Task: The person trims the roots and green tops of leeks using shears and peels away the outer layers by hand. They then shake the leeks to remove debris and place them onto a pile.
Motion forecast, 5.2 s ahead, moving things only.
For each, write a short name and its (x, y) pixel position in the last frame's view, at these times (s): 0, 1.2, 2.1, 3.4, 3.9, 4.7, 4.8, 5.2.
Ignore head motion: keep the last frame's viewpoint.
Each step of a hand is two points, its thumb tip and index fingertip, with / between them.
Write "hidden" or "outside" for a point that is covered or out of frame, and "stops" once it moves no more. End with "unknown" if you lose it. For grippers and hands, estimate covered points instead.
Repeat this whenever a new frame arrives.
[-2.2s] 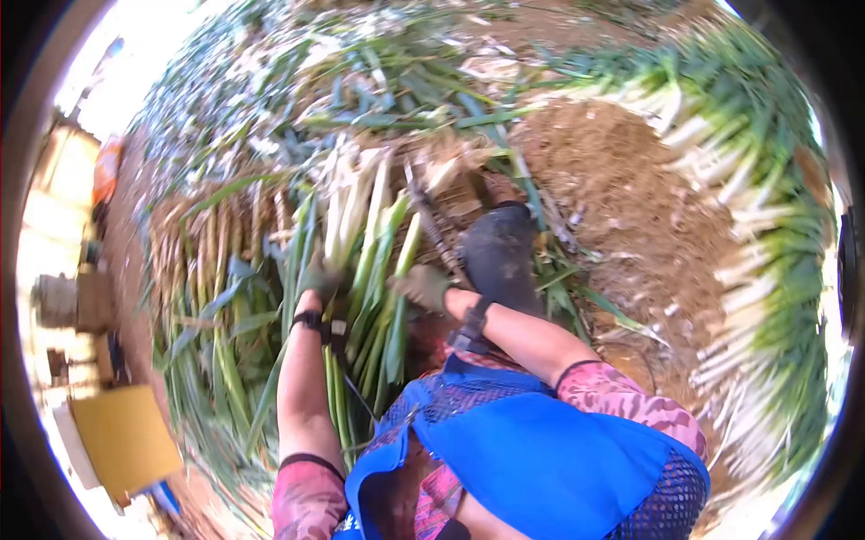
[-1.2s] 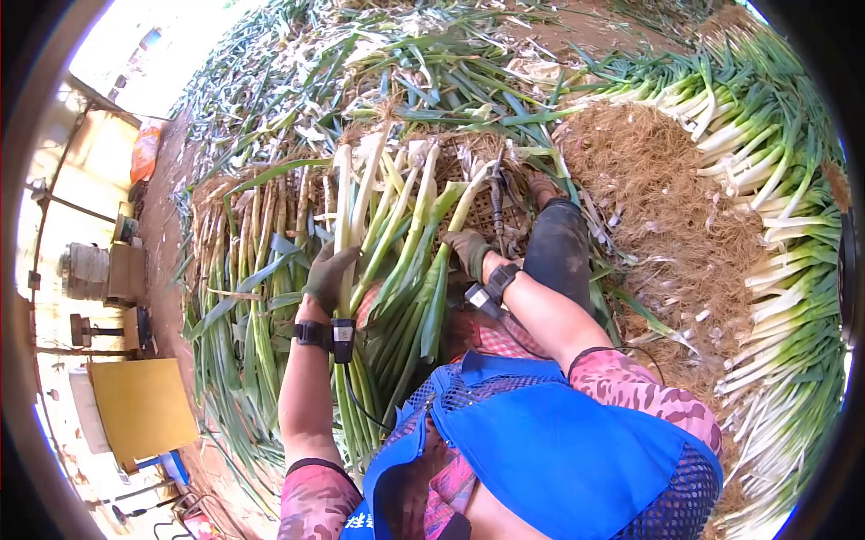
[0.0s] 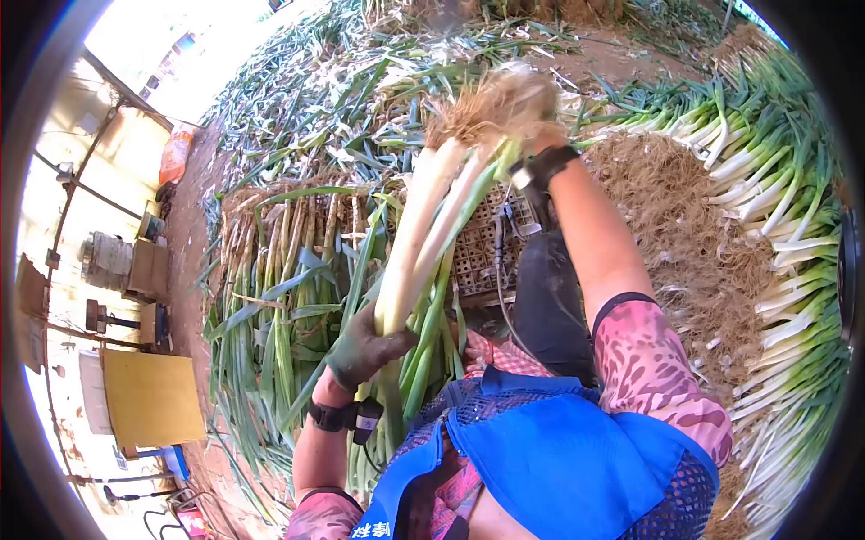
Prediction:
bunch of leeks: (399, 297) (436, 298) hidden hidden hidden hidden hidden hidden
bunch of leeks: hidden hidden hidden (415, 261) (453, 267) (472, 264) (474, 262) (465, 267)
left hand: (414, 341)/(408, 313) (434, 340)/(431, 314) unknown
right hand: (513, 127)/(526, 93) (535, 110)/(529, 83) unknown

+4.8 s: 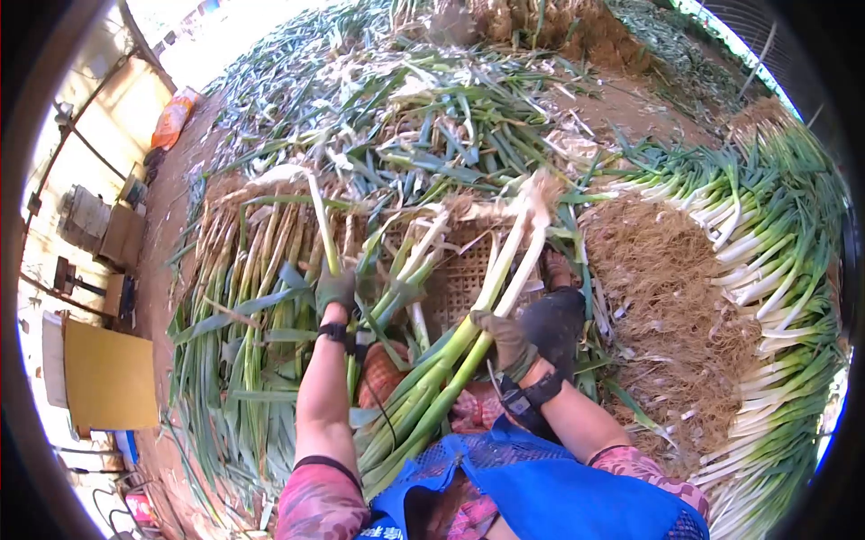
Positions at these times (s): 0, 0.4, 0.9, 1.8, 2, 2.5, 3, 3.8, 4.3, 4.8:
bunch of leeks: (480, 324) (470, 330) (451, 327) (468, 341) (477, 345) (466, 331) (413, 328) (414, 346) (420, 349) (392, 358)
left hand: (352, 267)/(340, 270) (402, 302)/(387, 291) (370, 284)/(375, 278) (353, 282)/(348, 290) (396, 297)/(390, 293) (409, 302)/(401, 296) (433, 352)/(419, 297) (412, 370)/(414, 327) (427, 387)/(423, 338) (385, 410)/(396, 370)
right hand: (476, 320)/(461, 320) (472, 328)/(458, 308) (454, 324)/(444, 314) (479, 313)/(464, 304) (487, 317)/(473, 309) (468, 315)/(456, 309) (445, 243)/(449, 255) (496, 162)/(468, 159) (518, 118)/(498, 113) (446, 310)/(436, 299)

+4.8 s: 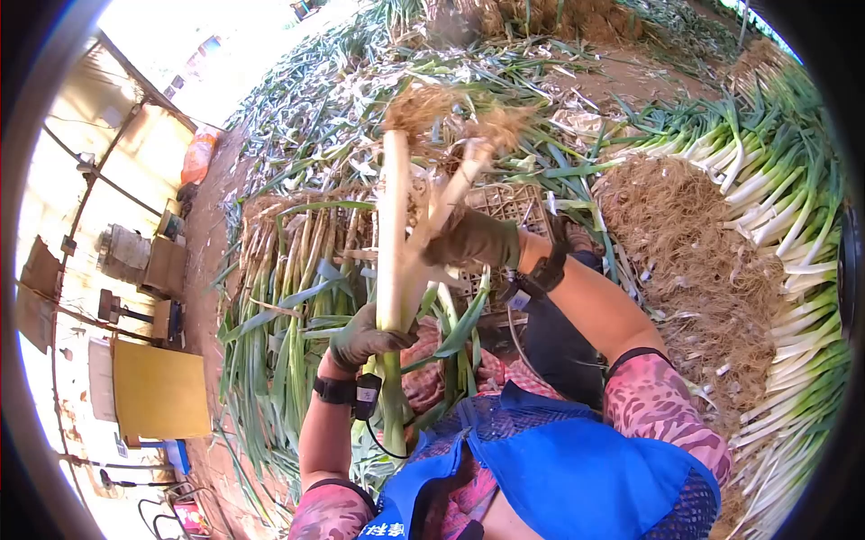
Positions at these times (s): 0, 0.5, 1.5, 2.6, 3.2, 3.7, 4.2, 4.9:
bunch of leeks: (397, 297) (381, 310) (409, 289) (291, 310) (202, 363) (287, 318) (321, 301) (318, 291)
left hand: (395, 344)/(409, 317) (392, 352)/(397, 321) (410, 312)/(417, 289) (300, 321)/(307, 300) (206, 358)/(209, 345) (303, 331)/(311, 293) (348, 318)/(336, 275) (345, 293)/(341, 274)
right hand: (431, 246)/(428, 245) (602, 31)/(587, 29) (508, 89)/(495, 93) (405, 392)/(396, 382) (352, 78)/(332, 37) (289, 171)/(307, 160) (314, 171)/(317, 170) (325, 202)/(270, 190)

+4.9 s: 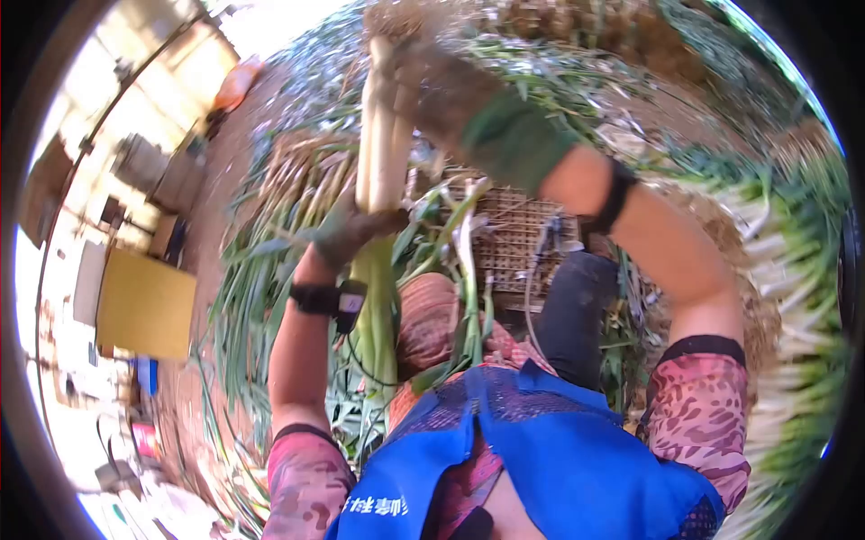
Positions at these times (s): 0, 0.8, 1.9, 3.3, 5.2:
single slender leek: (469, 277) (469, 277) (477, 266) (484, 269) (809, 366)
left hand: (399, 222)/(395, 204) (517, 121)/(525, 96) (489, 281)/(482, 277) (452, 321)/(460, 314) (466, 278)/(462, 263)

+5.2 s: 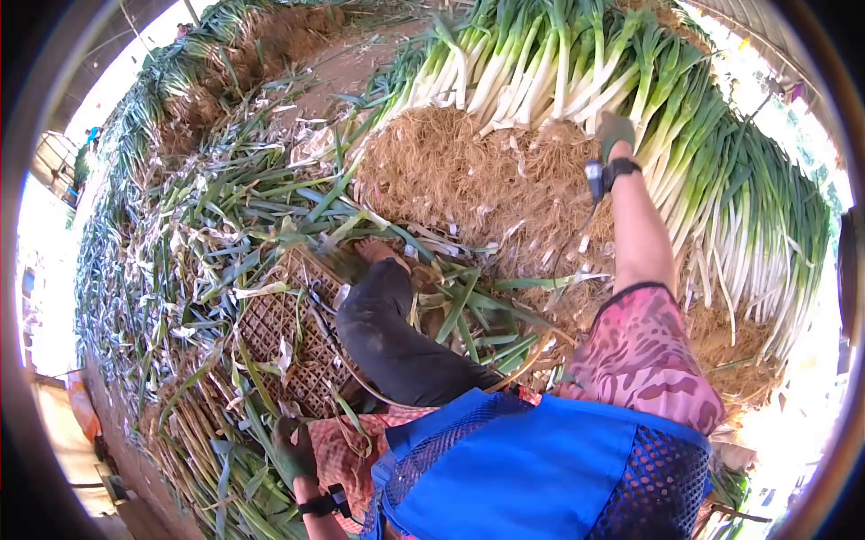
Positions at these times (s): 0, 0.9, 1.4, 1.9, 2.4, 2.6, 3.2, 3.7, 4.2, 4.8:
metal trimming tool with hose: (319, 313) (340, 345) (348, 324) (340, 340) (342, 343) (346, 342) (332, 364) (351, 399) (342, 419) (342, 424)
loose green leek leaves: (277, 434) (277, 434) (284, 438) (267, 405) (181, 333) (181, 333) hidden hidden hidden hidden
single leek with green leaves: hidden hidden (212, 445) (212, 445) (212, 445) (235, 476) (186, 521) (262, 480) (275, 466) (250, 468)
left hand: (301, 425)/(289, 417) (390, 435)/(381, 425) (287, 403)/(252, 417) (239, 384)/(227, 366) (268, 440)/(262, 442) (292, 470)/(284, 473) (217, 477)/(212, 470) (312, 448)/(305, 445) (316, 446)/(306, 440) (292, 450)/(289, 450)
right hand: (601, 121)/(599, 126) (314, 393)/(319, 375) (330, 380)/(320, 352) (315, 382)/(311, 355) (335, 394)/(321, 351) (348, 397)/(330, 353) (324, 417)/(324, 407) (366, 454)/(355, 432) (352, 463)/(348, 444) (337, 476)/(330, 456)

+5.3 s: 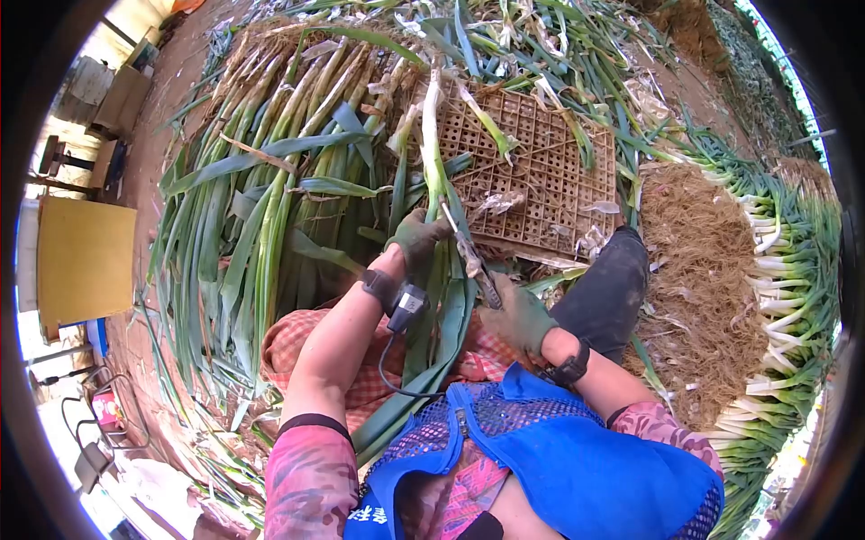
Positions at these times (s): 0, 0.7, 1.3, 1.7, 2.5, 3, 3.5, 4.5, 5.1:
metal trimming tool with hose: (472, 261) (461, 142) (455, 143) (494, 172) (514, 189) (499, 238) (486, 181) (480, 266) (480, 145)
single leek with green leaves: (437, 196) (441, 193) (463, 210) (476, 201) (483, 218) stops
single leek with green leaves: (281, 202) (281, 202) (281, 202) (286, 182) (458, 119) (452, 215) (452, 204) (450, 196) (456, 191)
left hand: (452, 221)/(450, 219) (455, 221)/(462, 227) (434, 230)/(425, 216) (302, 201)/(279, 195) (469, 141)/(449, 137) (449, 252)/(446, 249) (447, 229)/(447, 233) (431, 209)/(440, 228) (438, 215)/(444, 234)
right hand: (482, 310)/(487, 279) (452, 157)/(467, 154) (449, 173)/(466, 163) (487, 202)/(510, 190) (504, 222)/(508, 221) (494, 270)/(509, 260) (482, 214)/(499, 206) (490, 307)/(506, 293) (478, 170)/(494, 169)

